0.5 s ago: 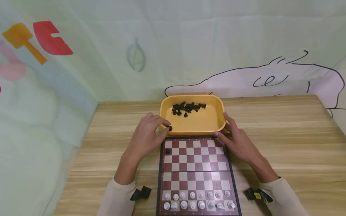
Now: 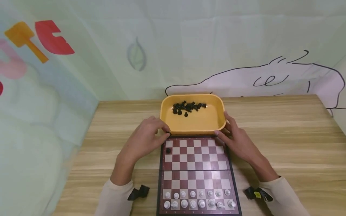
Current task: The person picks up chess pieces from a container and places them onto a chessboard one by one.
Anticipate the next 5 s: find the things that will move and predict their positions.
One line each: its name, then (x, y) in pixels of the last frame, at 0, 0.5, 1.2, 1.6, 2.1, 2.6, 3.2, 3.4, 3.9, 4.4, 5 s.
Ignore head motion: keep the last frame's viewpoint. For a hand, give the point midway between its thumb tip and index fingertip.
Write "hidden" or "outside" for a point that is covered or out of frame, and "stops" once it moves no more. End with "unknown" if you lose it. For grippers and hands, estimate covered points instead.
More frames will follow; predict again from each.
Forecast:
black chess piece: (169, 133) (168, 140) (169, 142) stops
left hand: (162, 134) (162, 140) (163, 141) (163, 141) (163, 141) (162, 142) (162, 141) (163, 138) (164, 130) (165, 120) (173, 111)

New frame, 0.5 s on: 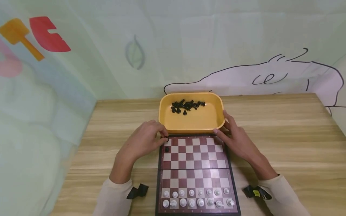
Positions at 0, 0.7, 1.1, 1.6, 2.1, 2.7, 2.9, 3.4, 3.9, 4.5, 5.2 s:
left hand: (161, 139) (162, 140) (162, 140) (162, 140) (161, 141) (161, 140) (162, 137) (162, 129) (164, 119) (172, 110) (179, 108)

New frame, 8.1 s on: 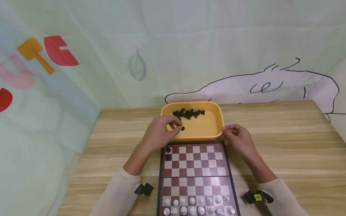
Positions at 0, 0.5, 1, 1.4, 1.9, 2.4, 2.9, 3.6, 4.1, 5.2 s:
black chess pawn: (182, 128) (182, 133) (178, 136) (177, 138) (174, 142) (174, 144) (176, 151) (175, 156) stops
left hand: (176, 127) (174, 132) (171, 135) (170, 137) (167, 141) (167, 145) (169, 150) (169, 155) stops
right hand: (216, 127) (217, 125) (210, 124) stops

